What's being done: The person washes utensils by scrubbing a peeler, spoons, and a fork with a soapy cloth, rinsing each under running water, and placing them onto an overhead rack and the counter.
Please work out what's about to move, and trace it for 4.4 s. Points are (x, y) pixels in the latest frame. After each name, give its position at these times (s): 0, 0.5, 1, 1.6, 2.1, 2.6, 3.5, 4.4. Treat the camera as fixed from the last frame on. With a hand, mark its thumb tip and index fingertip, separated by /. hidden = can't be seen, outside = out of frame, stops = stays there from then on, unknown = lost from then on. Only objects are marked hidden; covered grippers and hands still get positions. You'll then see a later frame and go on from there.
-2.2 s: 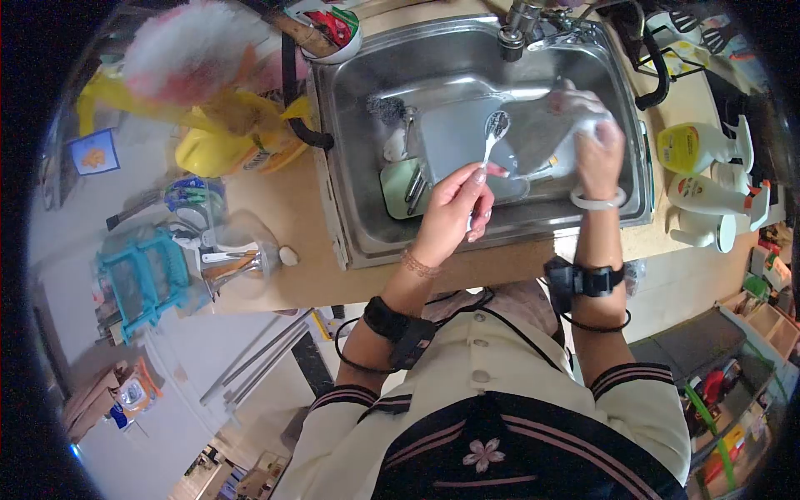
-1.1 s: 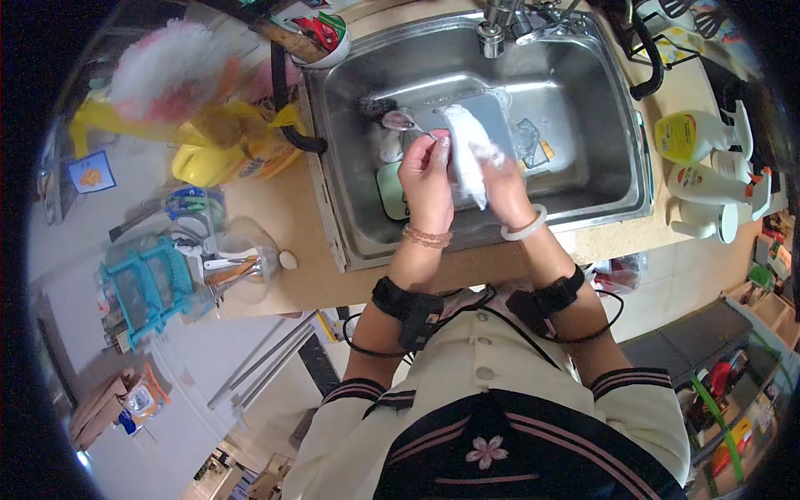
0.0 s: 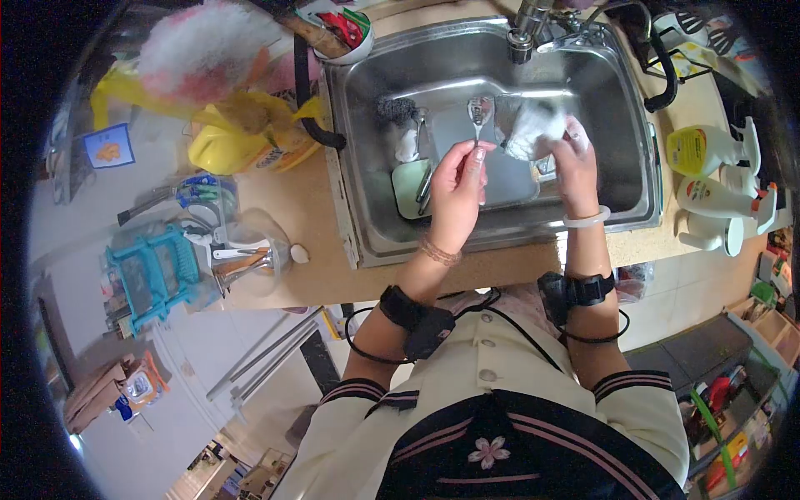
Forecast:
small metal spoon with white ball end: (478, 137) (494, 147) (486, 144) (453, 151) (427, 158) (494, 108) (502, 90) (519, 107)
white soapy dishcloth: (534, 129) (522, 128) (504, 132) (476, 149) (551, 63) (558, 45) (564, 43) (586, 118)
left hand: (480, 153)/(491, 149) (489, 166)/(494, 163) (474, 165)/(478, 161) (454, 185)/(457, 179) (432, 164)/(443, 156) (497, 107)/(507, 97) (506, 92)/(515, 81) (521, 99)/(527, 90)
right hand: (555, 131)/(547, 115) (557, 141)/(535, 116) (527, 148)/(519, 120) (478, 142)/(481, 125) (548, 70)/(569, 34) (554, 54)/(562, 40) (576, 53)/(581, 41) (586, 117)/(595, 106)

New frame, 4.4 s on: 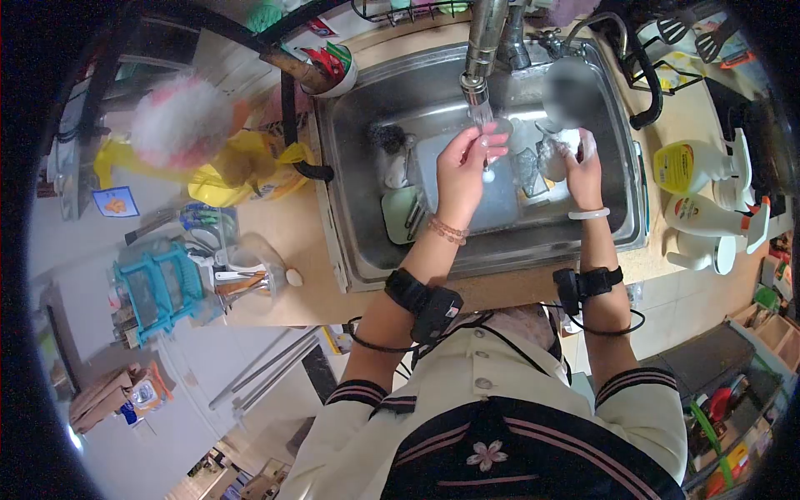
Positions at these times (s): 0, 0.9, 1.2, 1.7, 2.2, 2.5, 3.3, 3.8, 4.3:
small metal spoon with white ball end: (484, 144) (458, 98) (442, 94) (445, 103) (422, 145) (393, 185) (227, 296) hidden hidden
white soapy dishcloth: (561, 145) (535, 80) (533, 84) (537, 71) (532, 111) (519, 133) (446, 196) (458, 208) (558, 254)
left hand: (486, 136)/(493, 125) (458, 95)/(464, 85) (440, 83)/(441, 72) (435, 96)/(441, 84) (418, 150)/(425, 145) (392, 180)/(399, 176) (238, 302)/(234, 295) (247, 288)/(248, 287) (445, 205)/(440, 202)
right hand: (561, 144)/(571, 132) (536, 86)/(538, 67) (537, 91)/(536, 71) (539, 75)/(541, 59) (535, 118)/(539, 103) (522, 140)/(531, 124) (455, 190)/(457, 178) (459, 203)/(468, 188) (569, 255)/(583, 237)

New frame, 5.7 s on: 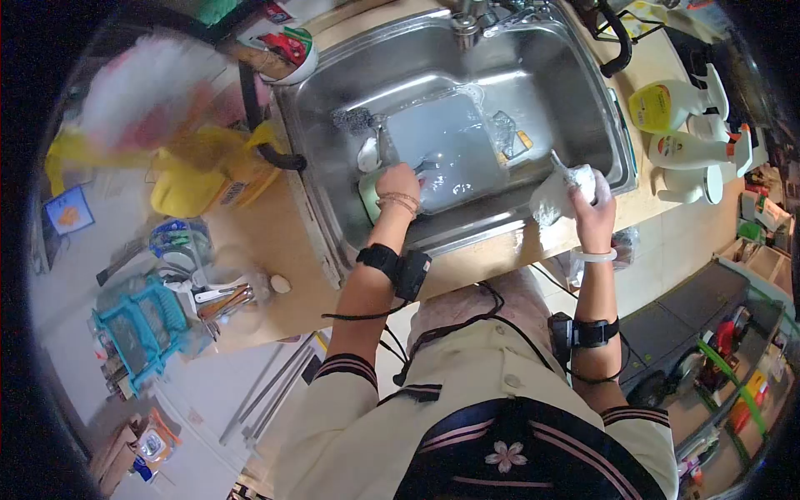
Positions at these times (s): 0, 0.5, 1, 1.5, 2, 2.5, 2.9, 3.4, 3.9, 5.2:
white soapy dishcloth: (562, 190) (535, 209) (540, 194) (506, 201) (485, 155) (508, 149) (483, 151) (458, 164) (488, 150) (451, 166)
metal fork: (421, 167) (426, 153) (434, 163) (472, 156) (467, 193) (495, 198) hidden hidden hidden (418, 156)
left hand: (413, 175)/(408, 178) (407, 174)/(414, 176) (422, 167)/(422, 167) (455, 179)/(468, 180) (474, 191)/(479, 198) (486, 196)/(491, 205) (474, 188)/(478, 197) (457, 196)/(459, 196) (473, 276)/(428, 222) (423, 157)/(423, 147)
right hand: (572, 188)/(579, 173) (548, 210)/(552, 193) (551, 195)/(559, 182) (535, 196)/(540, 176) (493, 143)/(493, 143) (517, 141)/(510, 138) (495, 144)/(488, 141) (464, 165)/(457, 154) (494, 141)/(492, 140) (451, 152)/(448, 158)

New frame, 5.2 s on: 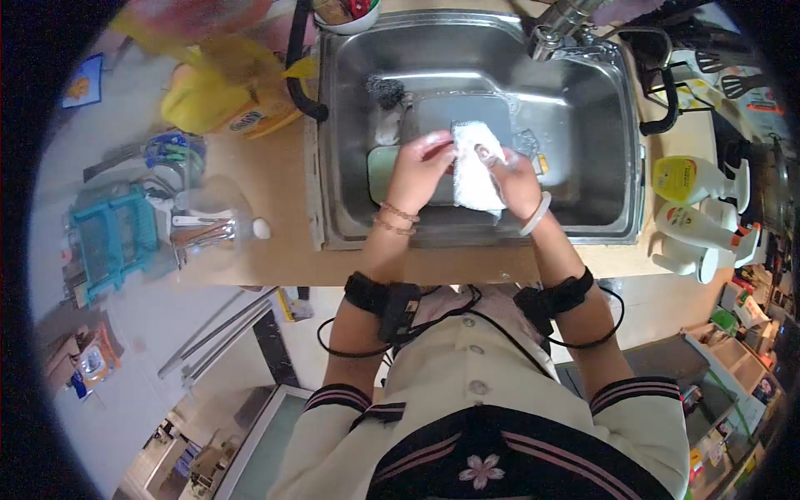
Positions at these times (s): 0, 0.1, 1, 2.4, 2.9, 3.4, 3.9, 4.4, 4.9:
white soapy dishcloth: (476, 165) (480, 161) (477, 175) (459, 167) (560, 116) (463, 137) (489, 118) (492, 126) (590, 50)
metal fork: (448, 145) (451, 144) (451, 151) (425, 140) (430, 161) (432, 162) (443, 147) (457, 150) (474, 99)
left hand: (453, 147)/(455, 137) (448, 146)/(453, 134) (450, 149)/(459, 142) (426, 150)/(431, 136) (429, 157)/(433, 151) (444, 166)/(446, 160) (444, 151)/(451, 147) (460, 157)/(469, 146) (476, 101)/(479, 97)
right hand: (481, 152)/(475, 157) (484, 149)/(477, 154) (476, 167)/(478, 169) (469, 176)/(472, 166) (576, 127)/(568, 108) (466, 149)/(465, 134) (493, 120)/(493, 113) (486, 125)/(498, 110) (592, 63)/(604, 50)

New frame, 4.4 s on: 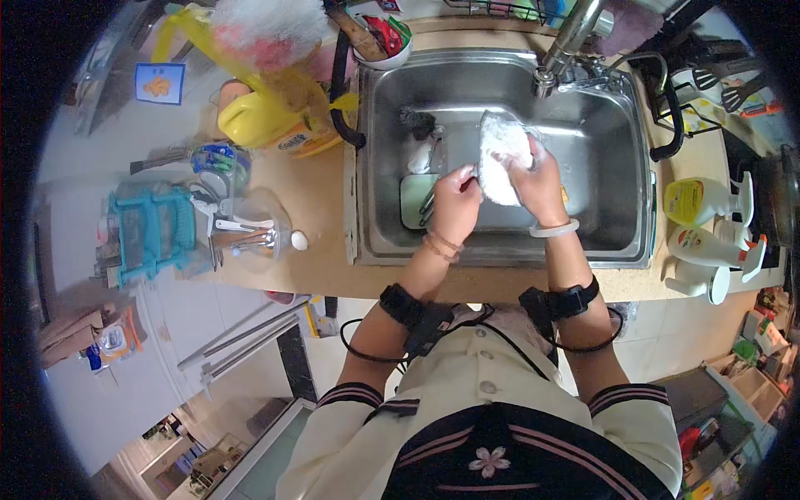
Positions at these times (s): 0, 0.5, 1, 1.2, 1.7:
white soapy dishcloth: (504, 156) (592, 82) (586, 81) (587, 81) (588, 88)
metal fork: (475, 177) (488, 133) (518, 119) (525, 118) (533, 118)
left hand: (477, 184)/(485, 175) (489, 135)/(492, 131) (520, 118)/(523, 112) (526, 117)/(528, 111) (542, 107)/(544, 103)
right hand: (498, 156)/(509, 142) (594, 94)/(604, 80) (605, 100)/(601, 79) stops

